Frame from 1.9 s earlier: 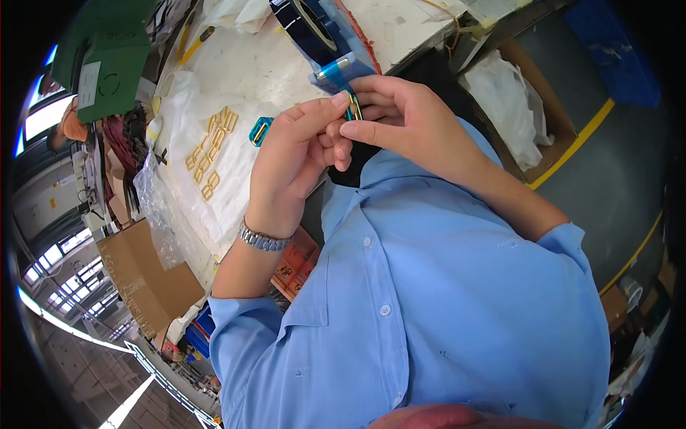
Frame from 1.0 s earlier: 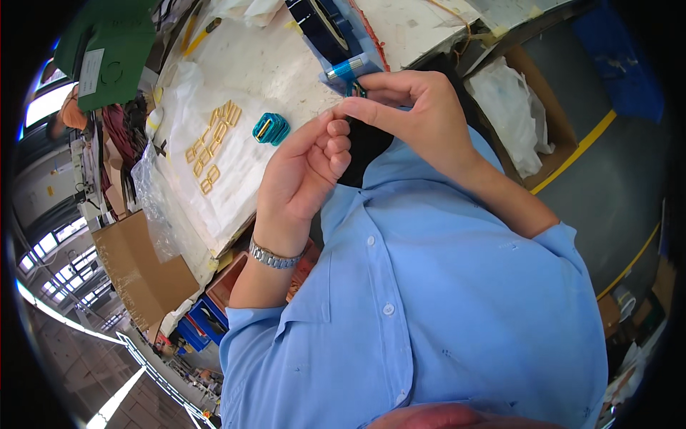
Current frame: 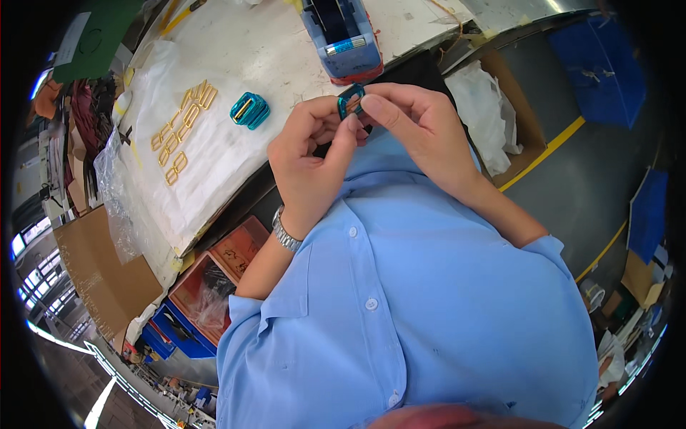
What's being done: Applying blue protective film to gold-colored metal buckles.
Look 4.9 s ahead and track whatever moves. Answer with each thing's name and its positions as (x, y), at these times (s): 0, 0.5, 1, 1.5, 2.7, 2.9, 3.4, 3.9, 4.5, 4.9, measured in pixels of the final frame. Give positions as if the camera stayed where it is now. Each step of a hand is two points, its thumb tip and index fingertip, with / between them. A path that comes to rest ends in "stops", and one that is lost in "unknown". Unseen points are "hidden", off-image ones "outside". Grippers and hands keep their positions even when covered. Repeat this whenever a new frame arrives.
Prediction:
gold metal buckle: (352, 102) (336, 121) (313, 151) (293, 164) (232, 138) stops
gold metal buckle: (180, 162) (180, 162) (180, 162) (180, 162) (172, 154) (217, 105) outside (333, 98) (353, 104) (348, 100)
blue protective film strip: hidden hidden hidden hidden hidden hidden (335, 54) (370, 101) (354, 77) (348, 68)
left hand: (354, 119)/(347, 104) (332, 134)/(338, 130) (311, 166)/(312, 151) (298, 179)/(278, 156) (179, 164)/(175, 158) (206, 113)/(205, 102) outside (330, 121)/(319, 106) (354, 125)/(346, 115) (344, 117)/(338, 108)
right hand: (367, 103)/(357, 101) (356, 119)/(348, 102) (321, 145)/(325, 154) (286, 149)/(296, 165) (379, 37)/(381, 36) (351, 46)/(365, 41) (341, 51)/(355, 50) (380, 115)/(376, 123) (375, 127)/(354, 105) (372, 137)/(355, 80)

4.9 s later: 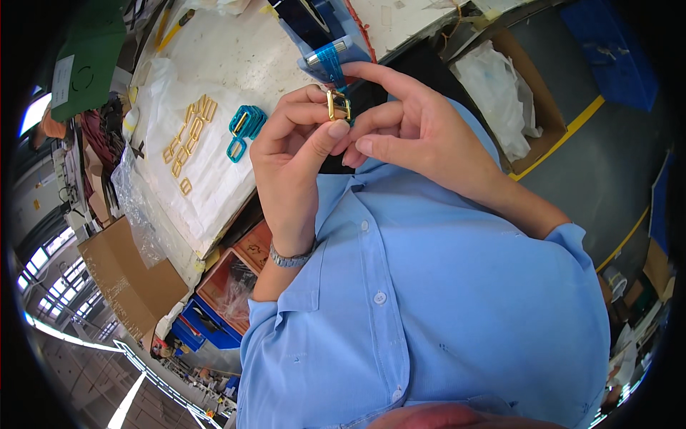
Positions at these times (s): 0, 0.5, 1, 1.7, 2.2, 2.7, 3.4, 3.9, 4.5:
gold metal buckle: (339, 106) (341, 109) (339, 109) (337, 87) (336, 86) (326, 80) (323, 86) (326, 78) (343, 127)
blue protective film strip: (334, 73) (335, 71) (336, 72) (332, 64) (335, 63) (334, 57) (330, 59) (332, 56) (335, 69)
left hand: (337, 124)/(330, 115) (334, 124)/(332, 113) (332, 123)/(333, 112) (307, 86)/(334, 77) (315, 104)/(335, 97) (350, 122)/(333, 105) (349, 101)/(330, 98) (357, 100)/(343, 74) (373, 132)/(350, 102)
right hand: (365, 144)/(346, 82) (361, 136)/(341, 86) (358, 135)/(347, 84) (337, 114)/(328, 72) (339, 104)/(326, 76) (343, 88)/(323, 78) (342, 98)/(319, 86) (353, 87)/(329, 74) (358, 104)/(337, 117)

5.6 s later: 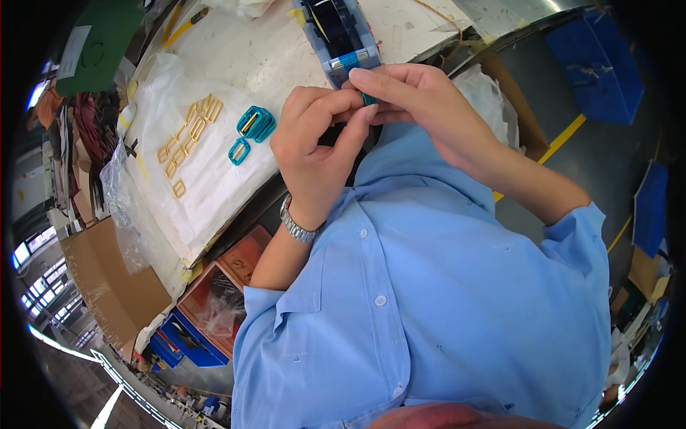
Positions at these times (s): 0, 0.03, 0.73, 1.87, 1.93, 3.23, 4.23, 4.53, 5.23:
gold metal buckle: (367, 98) (367, 97) (361, 90) (360, 94) (358, 90) (378, 123) (355, 140) (351, 146) (322, 158)
left hand: (368, 111)/(355, 101) (367, 110)/(355, 101) (361, 107)/(347, 96) (366, 109)/(355, 110) (365, 104)/(354, 107) (369, 129)/(366, 130) (335, 126)/(344, 127) (330, 140)/(338, 144) (331, 169)/(318, 141)
right hand: (359, 77)/(348, 100) (361, 74)/(349, 99) (360, 79)/(345, 99) (363, 80)/(352, 109) (360, 75)/(352, 101) (375, 149)/(371, 134) (368, 135)/(360, 132) (363, 137)/(356, 142) (333, 141)/(336, 153)

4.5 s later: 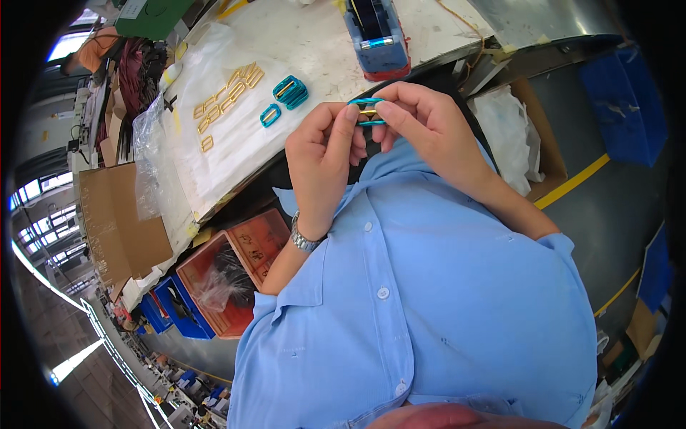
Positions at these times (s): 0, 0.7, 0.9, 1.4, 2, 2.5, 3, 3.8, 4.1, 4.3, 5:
gold metal buckle: (368, 112) (345, 123) (313, 122) (267, 113) stops
gold metal buckle: (207, 144) (207, 144) (207, 144) (207, 144) (207, 146) (218, 111) (370, 5) (364, 87) (373, 92) (376, 96) (380, 102)
blue protective film strip: hidden hidden hidden hidden hidden (382, 55) (377, 53) (392, 87) (386, 84) (384, 79) (382, 72)
left hand: (352, 110)/(360, 117) (350, 140)/(342, 110) (317, 136)/(306, 112) (273, 125)/(266, 107) (208, 152)/(206, 144) (215, 115)/(215, 110) (364, 2)/outside (353, 95)/(356, 93) (371, 108)/(365, 101) (374, 113)/(368, 105) (381, 120)/(371, 117)
right hand: (380, 109)/(375, 116) (355, 114)/(357, 127) (341, 119)/(337, 129) (343, 141)/(339, 145) (418, 53)/(406, 54) (383, 50)/(396, 45) (375, 50)/(391, 48) (403, 116)/(403, 118) (400, 119)/(392, 111) (400, 120)/(386, 102) (394, 124)/(386, 91)

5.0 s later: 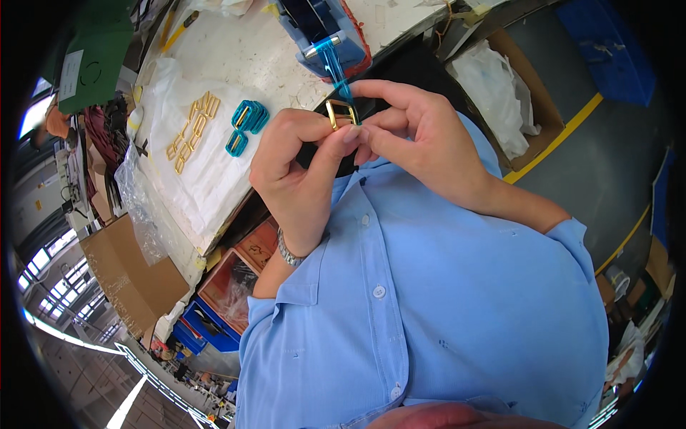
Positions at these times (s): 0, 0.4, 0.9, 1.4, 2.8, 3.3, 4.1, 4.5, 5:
gold metal buckle: (342, 115) (343, 110) (338, 112) (340, 105) (330, 102) (331, 94) (330, 77) (325, 67) (336, 83)
blue protective film strip: (338, 75) (339, 73) (342, 76) (347, 67) (336, 70) (331, 65) (327, 56) stops
left hand: (349, 131)/(336, 132) (349, 128)/(347, 123) (352, 129)/(349, 125) (359, 123)/(355, 121) (324, 107)/(323, 109) (317, 81)/(323, 96) (309, 76)/(330, 90) (340, 98)/(323, 80) (358, 89)/(343, 82)
right hand: (364, 135)/(348, 94) (367, 133)/(356, 77) (366, 139)/(358, 74) (372, 127)/(365, 70) (348, 127)/(367, 84) (331, 130)/(339, 76) (324, 105)/(331, 62) (332, 78)/(330, 68) (342, 72)/(340, 77)

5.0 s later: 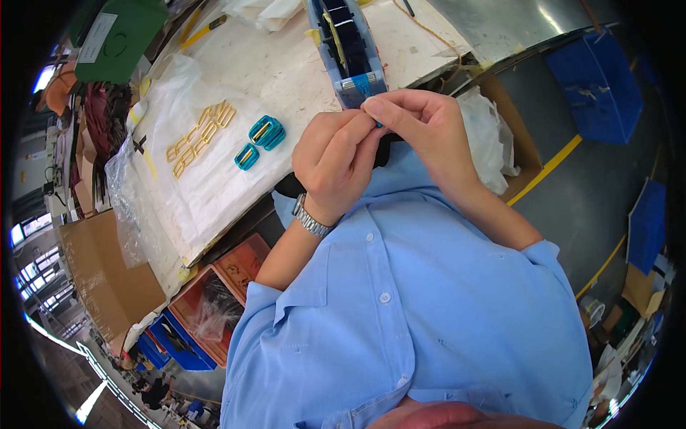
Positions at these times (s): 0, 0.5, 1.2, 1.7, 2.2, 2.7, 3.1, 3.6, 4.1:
gold metal buckle: (374, 116) (369, 125) (364, 112) (365, 112) (362, 124) (358, 111) (358, 104) (371, 114) (373, 153)
left hand: (379, 123)/(372, 116) (375, 143)/(364, 140) (360, 104)/(358, 112) (360, 108)/(360, 118) (350, 102)/(346, 123) (345, 93)/(338, 106) (339, 133)/(329, 98) (364, 134)/(372, 105) (368, 168)/(361, 134)
right hand: (372, 106)/(365, 110) (367, 110)/(364, 112) (376, 103)/(360, 106) (365, 129)/(354, 124) (366, 144)/(364, 120) (357, 133)/(355, 102) (355, 124)/(354, 100) (368, 125)/(364, 114) (385, 138)/(375, 141)

